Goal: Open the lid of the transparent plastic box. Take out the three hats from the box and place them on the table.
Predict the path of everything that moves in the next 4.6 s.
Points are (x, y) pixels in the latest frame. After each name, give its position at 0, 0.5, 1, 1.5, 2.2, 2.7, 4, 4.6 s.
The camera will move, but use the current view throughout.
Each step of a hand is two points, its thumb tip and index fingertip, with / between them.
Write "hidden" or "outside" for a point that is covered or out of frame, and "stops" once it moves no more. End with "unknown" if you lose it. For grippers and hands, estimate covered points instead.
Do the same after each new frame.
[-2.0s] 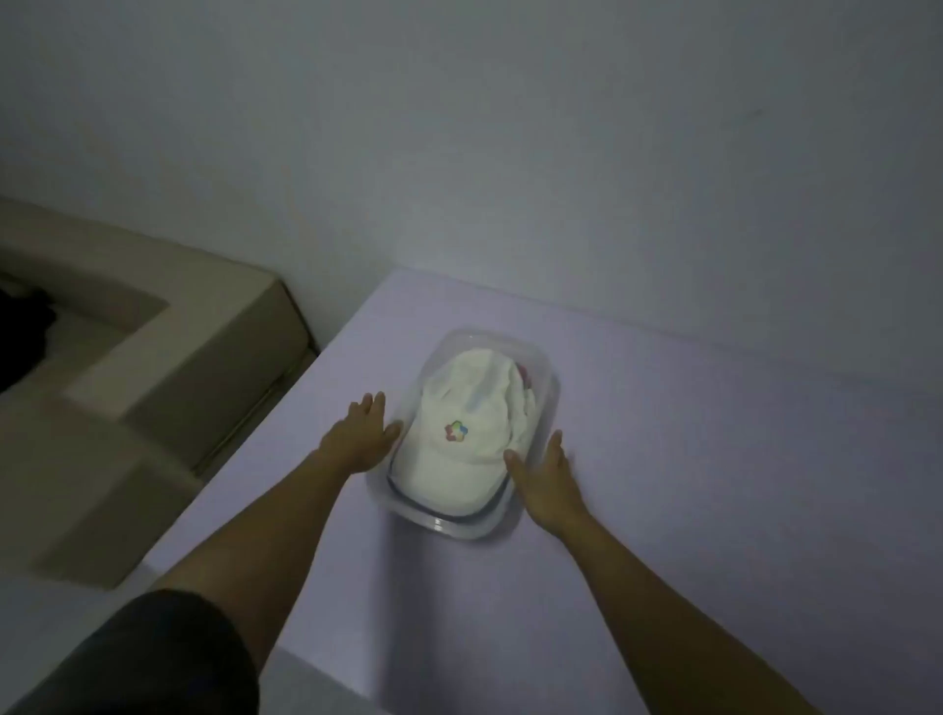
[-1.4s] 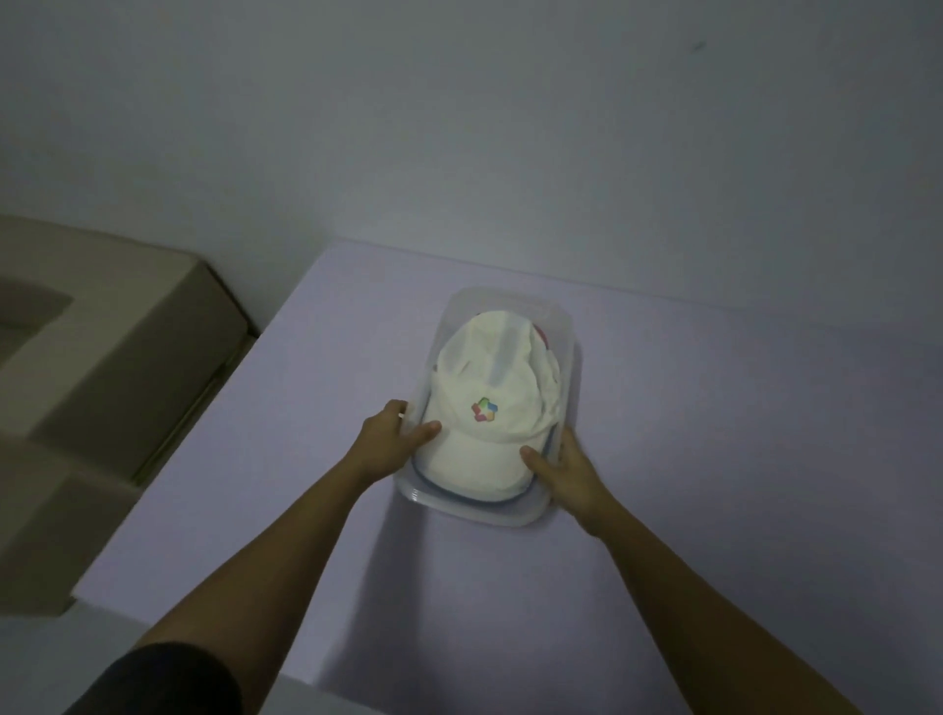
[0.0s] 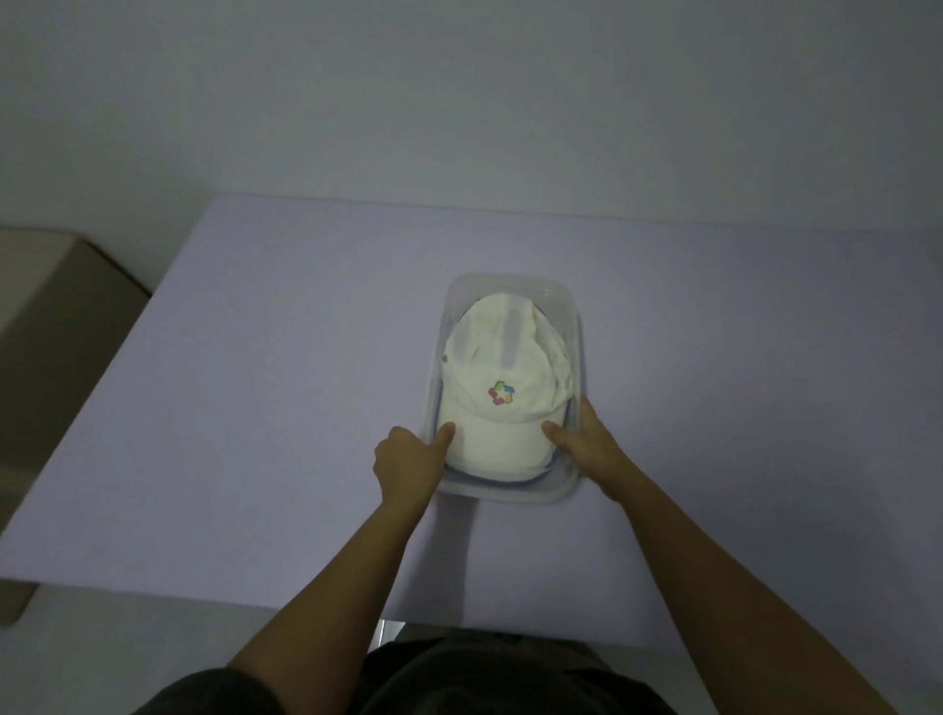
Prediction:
transparent plastic lid: (504, 386) (502, 388) (501, 388) (501, 387) (495, 376) (403, 308) (347, 397) (347, 397)
left hand: (450, 421)/(416, 453) (447, 426)/(417, 455) (448, 427)/(411, 449) (456, 435)/(413, 450) (458, 421)/(416, 420) (342, 383)/(322, 359) (279, 444)/(250, 439) (420, 395)/(420, 399)
right hand: (537, 417)/(557, 383) (531, 416)/(563, 387) (536, 417)/(572, 395) (534, 418)/(570, 397) (567, 392)/(557, 405) (557, 426)/(582, 396) (559, 424)/(579, 398) (518, 365)/(524, 360)

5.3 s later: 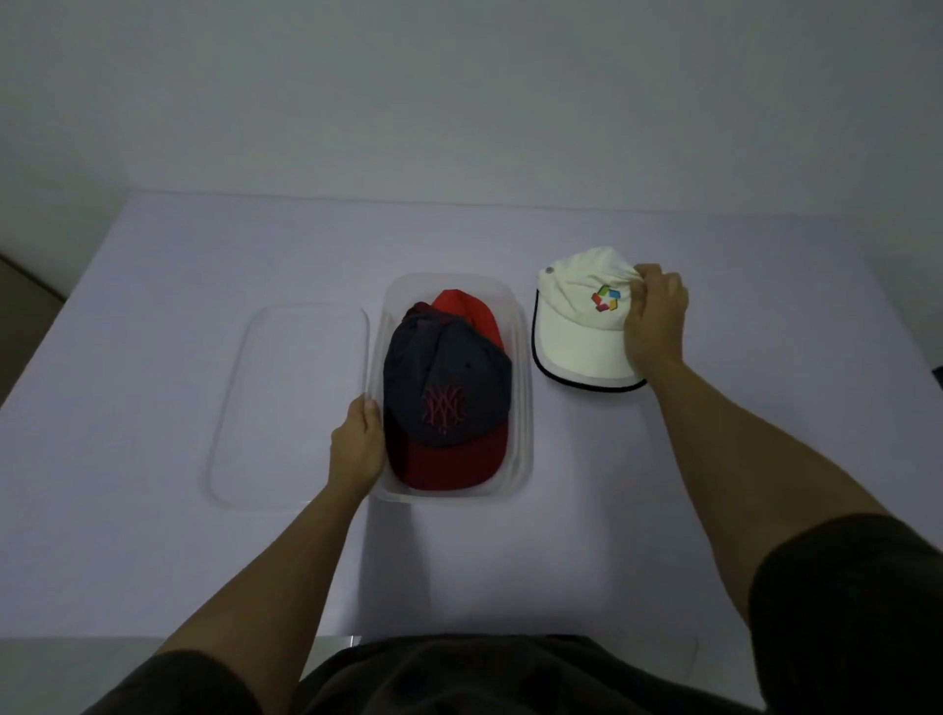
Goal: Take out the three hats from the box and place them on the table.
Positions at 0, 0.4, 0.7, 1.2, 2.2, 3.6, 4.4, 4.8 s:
dark blue cap with maroon brim: (446, 395) (446, 395) (446, 395) (444, 380) (612, 423) stops
red cap with black patch: (469, 314) (469, 314) (469, 314) (469, 314) (469, 314) (439, 386) (442, 396) (528, 355)
left hand: (369, 398)/(372, 401) (370, 399)/(379, 406) (370, 399)/(375, 404) (368, 402)/(370, 402) (374, 397)/(376, 404) (368, 400)/(371, 402) (366, 399)/(356, 394) (419, 362)/(410, 340)
right hand: (637, 286)/(631, 281) (614, 304)/(618, 288) (484, 338)/(494, 347) (468, 325)/(480, 325) (690, 390)/(690, 390) (418, 396)/(475, 369) (427, 381)/(444, 365) (563, 329)/(583, 300)

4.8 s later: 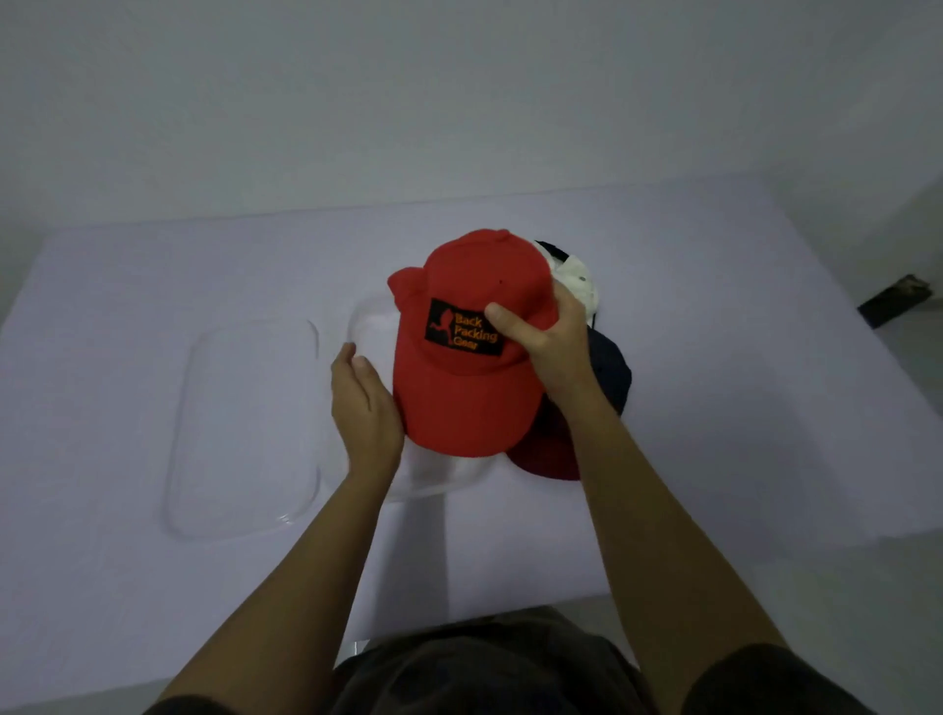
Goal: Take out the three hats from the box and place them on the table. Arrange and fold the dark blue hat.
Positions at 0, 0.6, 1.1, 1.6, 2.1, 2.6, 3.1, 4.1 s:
transparent plastic box: (417, 395) (417, 395) (417, 395) (417, 395) (408, 393) (382, 400) stops
dark blue cap with maroon brim: (589, 395) (589, 395) (589, 395) (589, 395) (589, 395) (589, 395) (589, 395) (548, 396)
red cap with black patch: (471, 339) (704, 349) (696, 327) (686, 328) stops
left hand: (366, 361)/(356, 341) (521, 398)/(484, 366) (519, 405)/(484, 368) (500, 373)/(458, 341) (330, 432)/(307, 374) (303, 441)/(272, 386) (447, 411)/(425, 363) (535, 467)/(499, 429)
right hand: (498, 308)/(515, 278) (742, 298)/(746, 286) (721, 288)/(746, 289) (631, 282)/(666, 256) (454, 421)/(475, 377) (422, 427)/(447, 383) (552, 411)/(572, 374) (586, 481)/(596, 427)

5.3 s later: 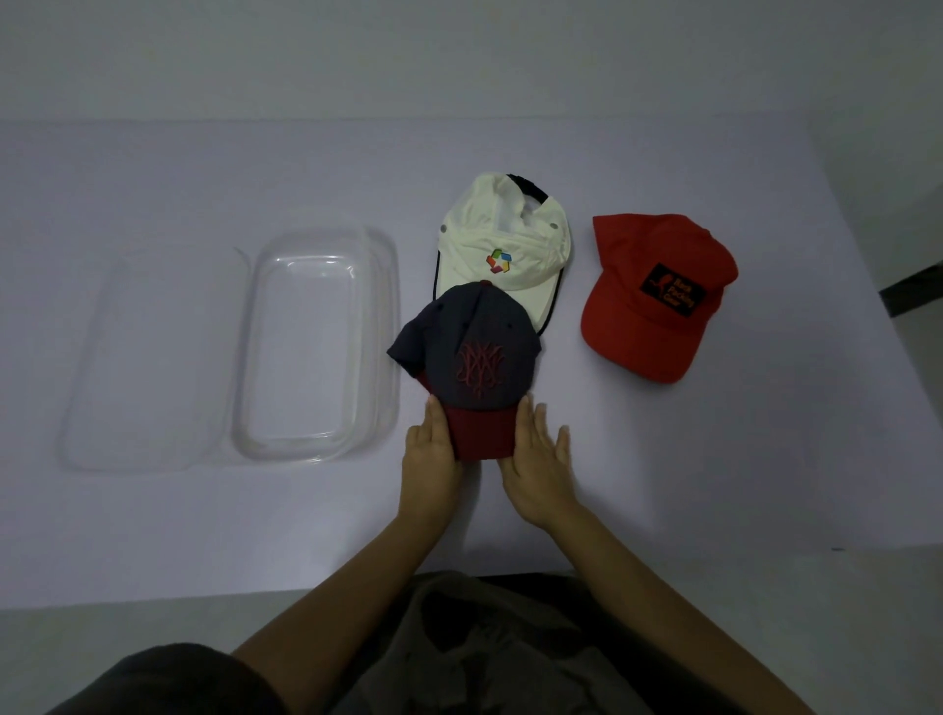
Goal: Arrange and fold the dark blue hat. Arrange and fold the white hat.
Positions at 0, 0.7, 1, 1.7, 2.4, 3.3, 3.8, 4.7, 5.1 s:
dark blue cap with maroon brim: (476, 364) (483, 370) (484, 371) (485, 368) (476, 373) (486, 368) (482, 373) (481, 400) (481, 400)
left hand: (452, 437)/(427, 389) (459, 449)/(460, 389) (453, 447)/(438, 397) (455, 441)/(475, 431) (434, 393)/(441, 393) (484, 399)/(475, 374) (482, 407)/(452, 374) (458, 380)/(438, 344) (456, 251)/(444, 238)
right hand: (502, 440)/(527, 398) (496, 448)/(502, 407) (519, 454)/(531, 401) (522, 446)/(507, 427) (526, 450)/(534, 379) (490, 460)/(522, 375) (489, 466)/(520, 384) (545, 385)/(581, 351) (548, 258)/(554, 259)

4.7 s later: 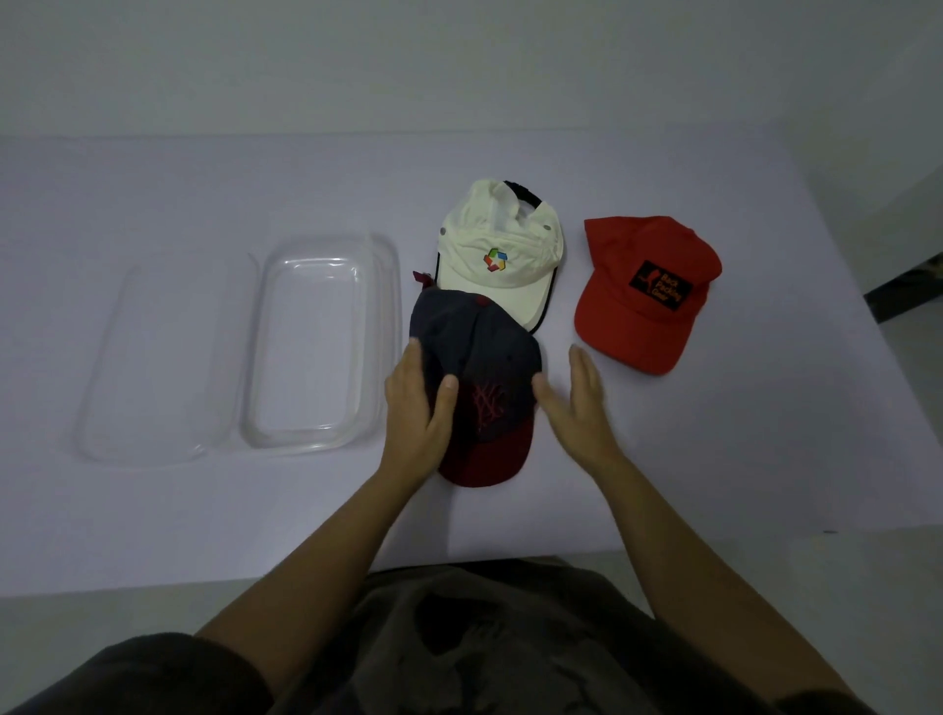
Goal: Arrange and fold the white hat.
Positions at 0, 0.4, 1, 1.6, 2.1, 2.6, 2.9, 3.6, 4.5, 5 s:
white cap with colorful logo: (500, 255) (500, 255) (502, 250) (496, 180) (500, 182) (492, 148) (497, 141) (491, 133) (493, 146) (503, 138)
left hand: (456, 361)/(438, 331) (453, 243)/(442, 233) (467, 246)/(449, 255) (459, 179)/(440, 185) (464, 172)/(485, 182) (471, 203)/(455, 142) (479, 204)/(446, 138) (465, 195)/(450, 149) (483, 183)/(465, 162) (464, 213)/(459, 165)
right hand: (538, 368)/(573, 339) (540, 249)/(547, 254) (524, 297)/(544, 285) (542, 204)/(559, 181) (530, 207)/(528, 189) (519, 238)/(553, 149) (528, 219)/(541, 152) (516, 199)/(533, 140) (536, 252)/(542, 183) (527, 217)/(548, 171)

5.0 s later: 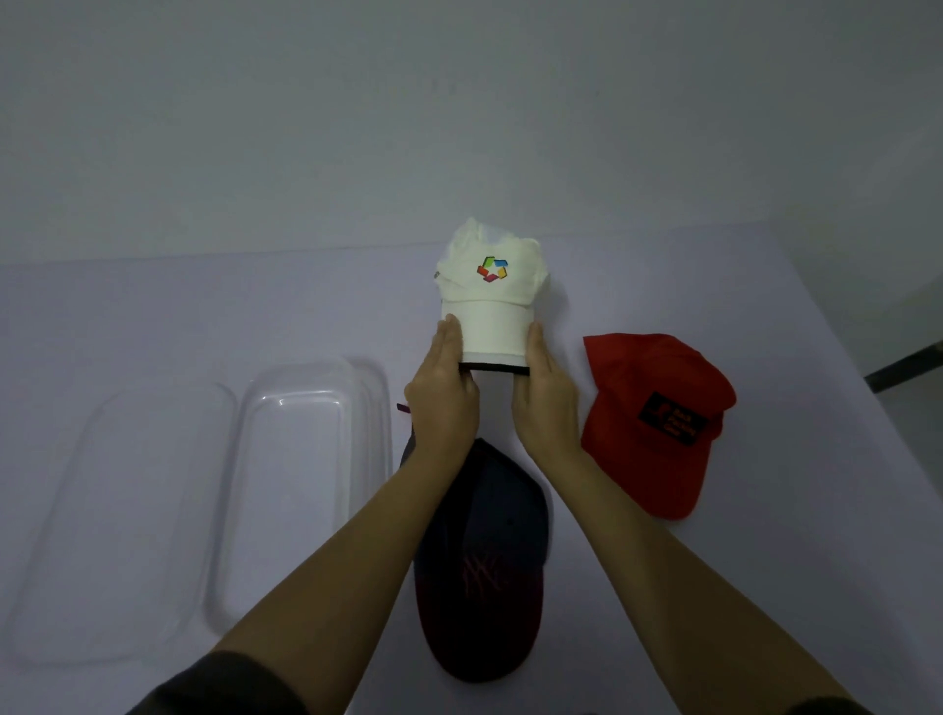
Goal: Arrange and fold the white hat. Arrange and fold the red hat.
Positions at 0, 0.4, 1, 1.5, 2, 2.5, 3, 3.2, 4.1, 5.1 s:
white cap with colorful logo: (491, 290) (478, 280) (477, 293) (490, 285) (475, 295) (490, 322) stops
red cap with black patch: (659, 417) (659, 417) (659, 417) (659, 417) (659, 417) (659, 417) (659, 417) (659, 417) (650, 411) (654, 389)
left hand: (451, 365)/(445, 317) (459, 356)/(442, 316) (450, 365)/(435, 325) (468, 363)/(441, 315) (455, 365)/(448, 315) (447, 403)/(465, 342) (458, 374)/(468, 317) (539, 413)/(556, 354) (603, 482)/(590, 450) (616, 449)/(603, 412)
right hand: (520, 367)/(540, 318) (503, 361)/(513, 316) (512, 364)/(518, 318) (520, 362)/(536, 303) (526, 364)/(515, 305) (535, 399)/(515, 338) (578, 410)/(565, 340) (642, 468)/(641, 394) (663, 492)/(695, 456) (666, 468)/(689, 424)

